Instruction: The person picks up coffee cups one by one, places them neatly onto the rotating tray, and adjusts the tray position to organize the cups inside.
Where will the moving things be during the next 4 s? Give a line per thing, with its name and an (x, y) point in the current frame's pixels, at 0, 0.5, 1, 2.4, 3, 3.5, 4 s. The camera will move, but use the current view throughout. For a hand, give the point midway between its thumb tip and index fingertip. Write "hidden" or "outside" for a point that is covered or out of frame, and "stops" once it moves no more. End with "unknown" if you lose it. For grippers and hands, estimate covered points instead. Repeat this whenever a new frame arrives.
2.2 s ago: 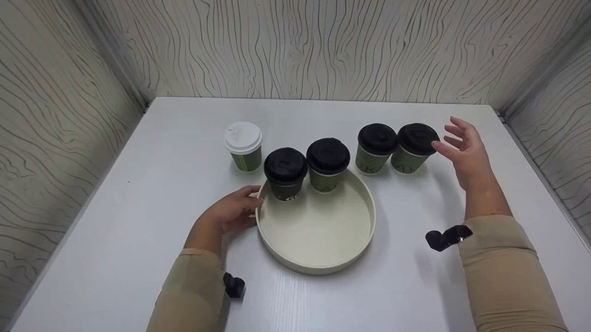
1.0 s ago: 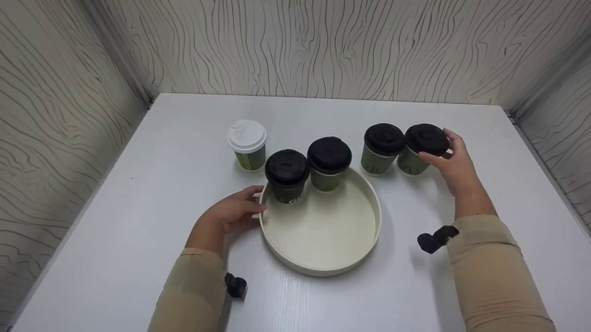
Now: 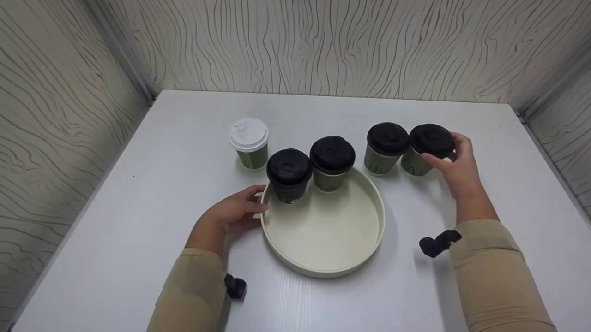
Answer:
green cup with black lid: (428, 150) (431, 154) (439, 154) (405, 164) (378, 177) (370, 183) (368, 187)
right hand: (442, 151) (448, 155) (456, 156) (426, 169) (398, 180) (388, 185) (386, 188)

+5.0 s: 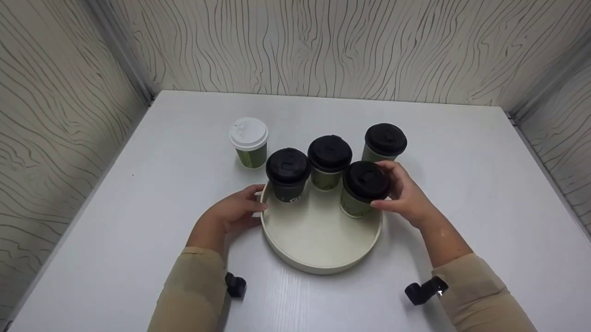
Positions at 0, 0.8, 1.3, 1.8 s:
right hand: (380, 192) (381, 192) (393, 183) (417, 162)

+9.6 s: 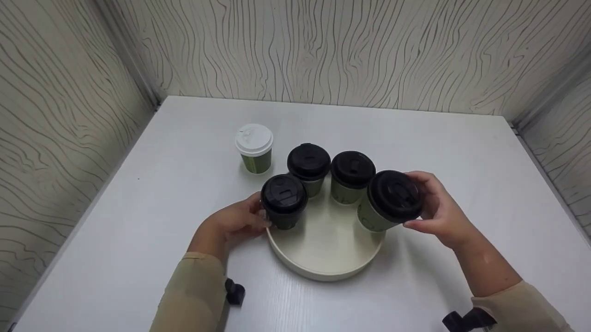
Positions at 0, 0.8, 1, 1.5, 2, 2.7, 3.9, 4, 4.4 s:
green cup with black lid: (389, 201) (373, 214) (373, 215) (372, 217) (372, 216) (371, 215) (371, 215) (371, 216) (369, 220)
right hand: (411, 208) (394, 220) (391, 221) (389, 223) (389, 221) (389, 221) (397, 207) stops

